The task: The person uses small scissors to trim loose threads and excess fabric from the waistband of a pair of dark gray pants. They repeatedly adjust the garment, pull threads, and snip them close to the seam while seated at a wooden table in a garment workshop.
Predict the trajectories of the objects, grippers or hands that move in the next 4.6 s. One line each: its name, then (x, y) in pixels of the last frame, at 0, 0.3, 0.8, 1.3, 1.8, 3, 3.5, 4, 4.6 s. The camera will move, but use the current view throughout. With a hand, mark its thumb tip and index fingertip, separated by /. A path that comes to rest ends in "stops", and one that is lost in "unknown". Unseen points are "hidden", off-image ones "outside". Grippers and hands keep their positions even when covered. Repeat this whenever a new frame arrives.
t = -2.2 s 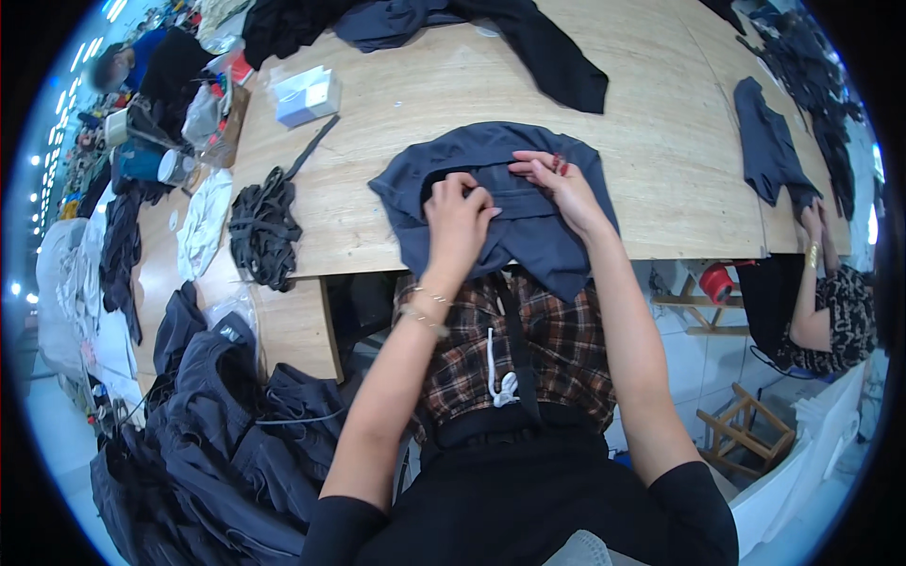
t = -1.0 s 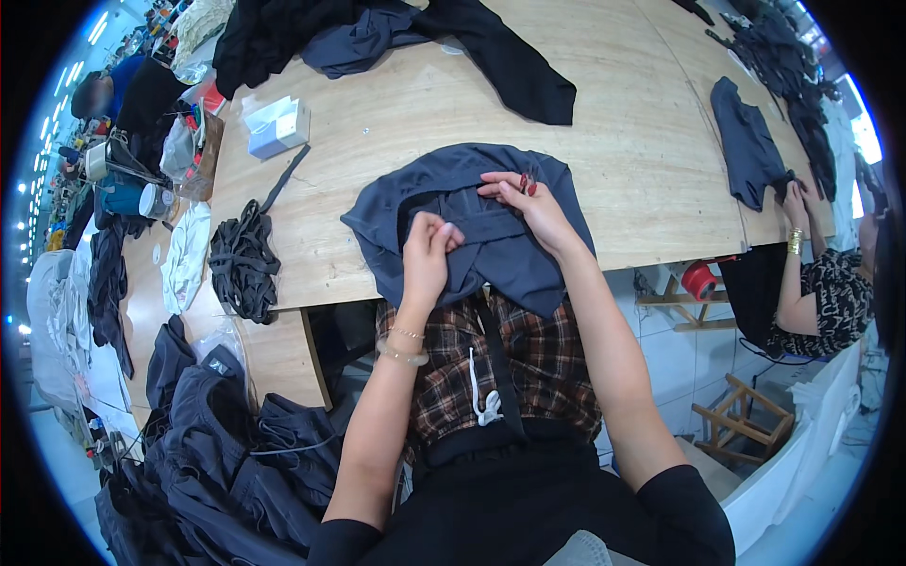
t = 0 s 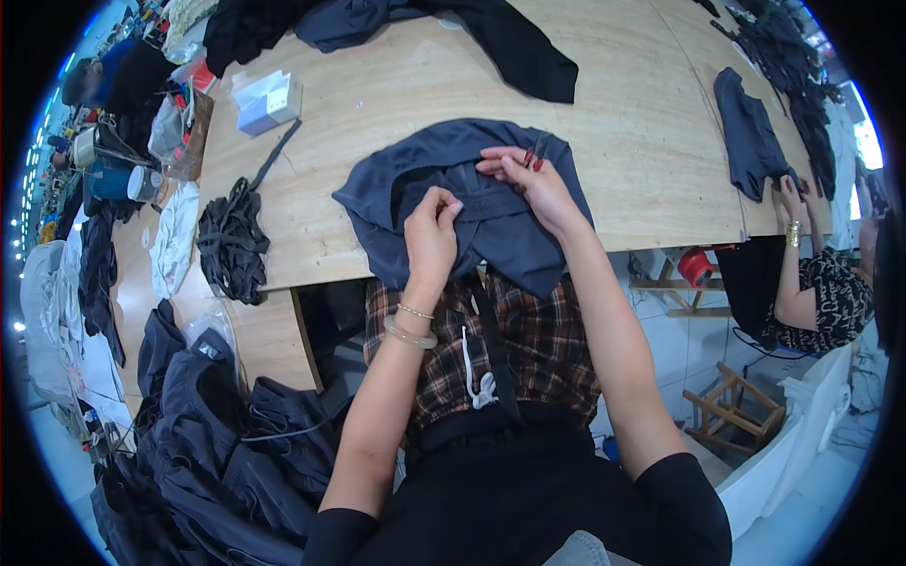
small red-handled thread scissors: (535, 158) (560, 151) (523, 160) (491, 184) (489, 184) (524, 165) (510, 169) (486, 195) (505, 193)
right hand: (505, 156)/(486, 154) (525, 148)/(502, 150) (511, 170)/(527, 169) (495, 189)/(495, 173) (495, 188)/(491, 175) (531, 160)/(523, 170) (500, 174)/(507, 175) (495, 195)/(493, 184) (506, 202)/(514, 191)

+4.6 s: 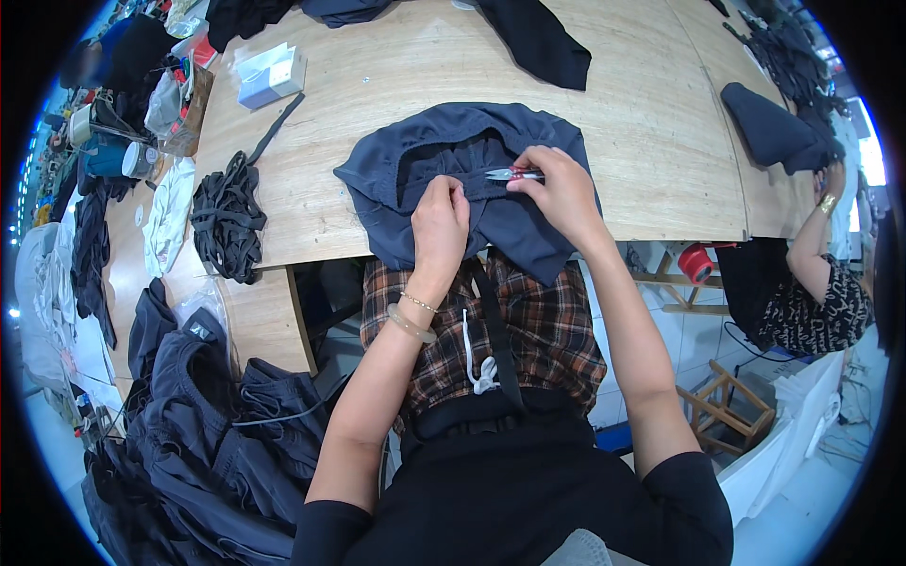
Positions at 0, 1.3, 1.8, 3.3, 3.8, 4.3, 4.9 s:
small red-handled thread scissors: (512, 174) (518, 165) (517, 184) (545, 181) (522, 199) (494, 216) (492, 211)
left hand: (459, 187)/(456, 186) (460, 190)/(469, 189) (453, 187)/(460, 191) (456, 190)/(479, 195) (463, 204)/(472, 204) stops
right hand: (513, 184)/(522, 173) (508, 173)/(517, 168) (507, 191)/(525, 182) (518, 180)/(513, 188) (502, 197)/(505, 189) (494, 220)/(503, 222) (490, 214)/(500, 219)

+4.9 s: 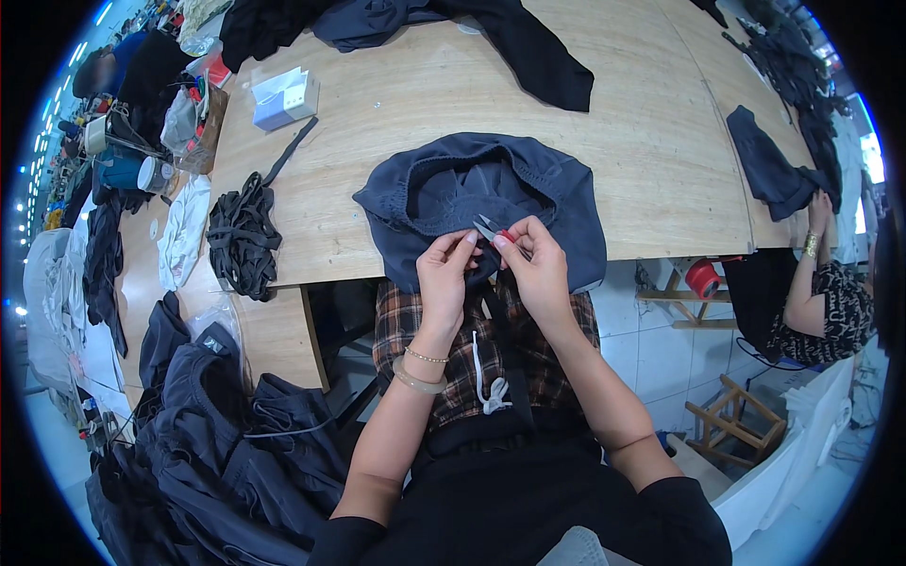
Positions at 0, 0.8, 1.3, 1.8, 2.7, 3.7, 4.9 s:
small red-handled thread scissors: (500, 235) (498, 233) (575, 167) (546, 181) (522, 230) (517, 231) (510, 233)
left hand: (473, 235)/(476, 229) (466, 233)/(474, 231) (491, 251)/(485, 241) (464, 229)/(456, 227) (476, 228)/(467, 226) stops
right hand: (498, 237)/(508, 243) (495, 235)/(504, 240) (564, 171)/(561, 174) (535, 188)/(538, 191) (518, 240)/(527, 224) (514, 239)/(522, 226) (506, 243)/(519, 231)

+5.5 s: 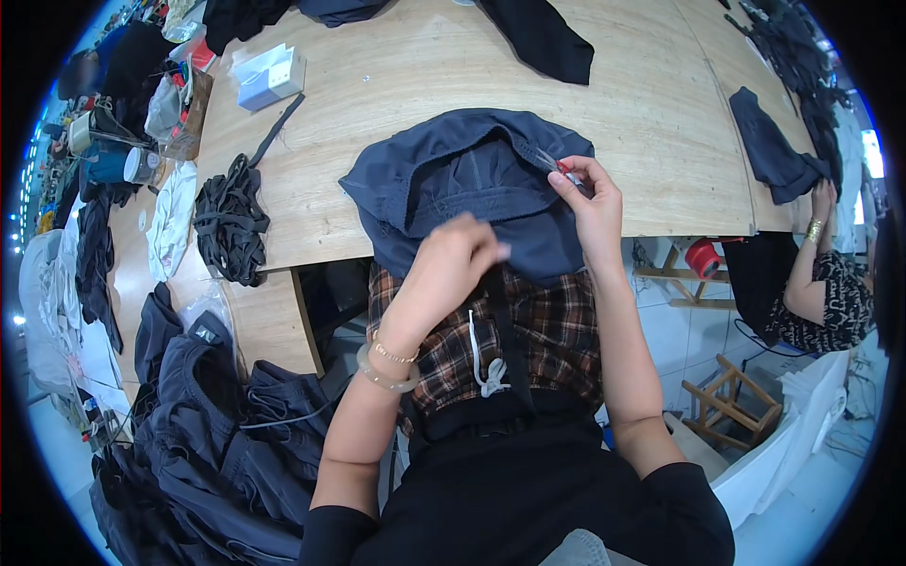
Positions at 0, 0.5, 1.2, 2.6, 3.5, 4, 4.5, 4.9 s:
small red-handled thread scissors: (561, 168) (563, 177) (545, 175) (495, 171) (494, 147) stops
left hand: (503, 255)/(489, 250) (492, 179)/(479, 181) (419, 154)/(408, 146) (373, 175)/(389, 175) (421, 213)/(427, 192) (408, 191)/(408, 195) (447, 210)/(423, 197) (418, 195)/(410, 202)
right hand: (550, 177)/(559, 170) (550, 184)/(561, 177) (537, 178)/(551, 171) (500, 171)/(492, 171) (480, 153)/(473, 169) (477, 154)/(469, 171) stops

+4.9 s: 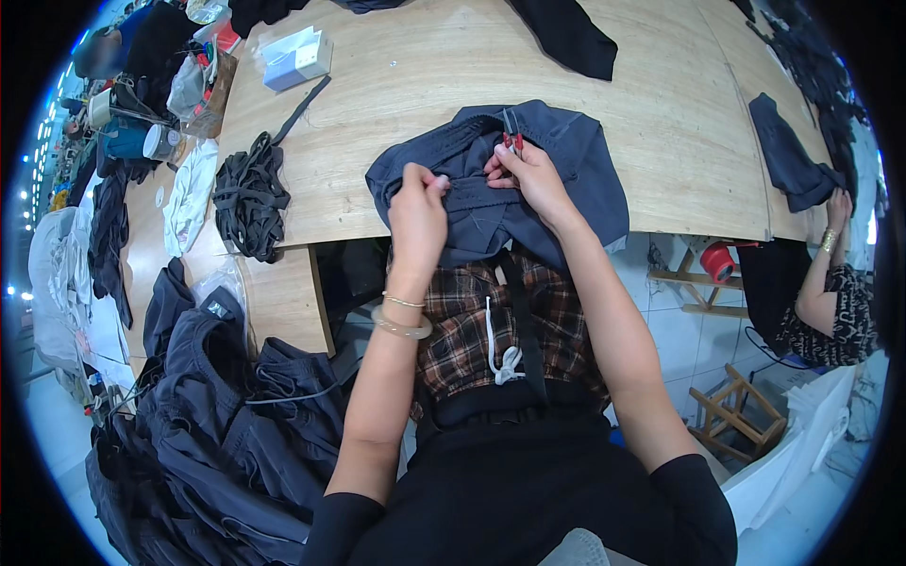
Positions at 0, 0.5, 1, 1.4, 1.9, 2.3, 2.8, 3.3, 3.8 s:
small red-handled thread scissors: (512, 137) (512, 136) (511, 135) (512, 135) (511, 143) (494, 191) (485, 190) (492, 182) (509, 161)
left hand: (441, 178)/(433, 185) (433, 179)/(429, 189) (407, 169)/(412, 177) (459, 212)/(469, 197) (449, 182)/(445, 180) (449, 181)/(444, 179) (449, 181)/(445, 178) (436, 178)/(441, 183) (449, 194)/(444, 184)
right hand: (496, 142)/(489, 156) (496, 142)/(489, 156) (495, 143)/(488, 155) (496, 143)/(489, 156) (510, 144)/(521, 155) (489, 196)/(513, 189) (478, 199)/(501, 186) (487, 189)/(508, 177) (507, 161)/(517, 169)

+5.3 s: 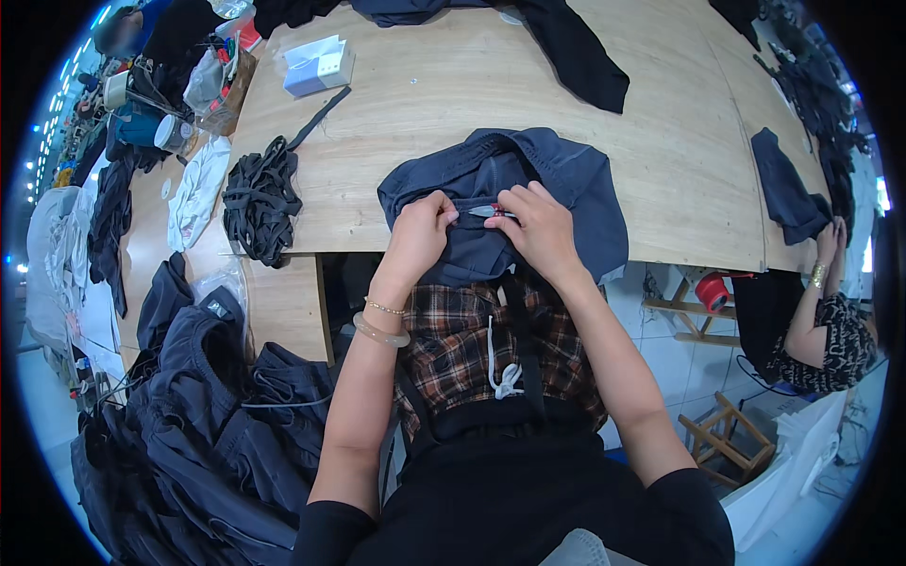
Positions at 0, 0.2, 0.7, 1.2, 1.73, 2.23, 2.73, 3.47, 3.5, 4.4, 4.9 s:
small red-handled thread scissors: (495, 211) (487, 208) (490, 215) (491, 207) (497, 203) (519, 165) (513, 190) (501, 214) (501, 218) (540, 180) (529, 193)
left hand: (452, 212)/(447, 212) (451, 210)/(446, 211) (451, 210)/(446, 211) (452, 214)/(447, 214) (455, 231)/(451, 228) (473, 201)/(460, 199) (452, 213)/(452, 195) (475, 207)/(466, 167) stops
right hand: (490, 221)/(506, 210) (486, 219)/(498, 209) (489, 224)/(498, 211) (489, 218)/(502, 207) (490, 211)/(511, 202) (523, 167)/(522, 176) (502, 195)/(507, 191) (511, 208)/(495, 190) (511, 205)/(497, 188) (531, 194)/(541, 172) (521, 208)/(536, 183)

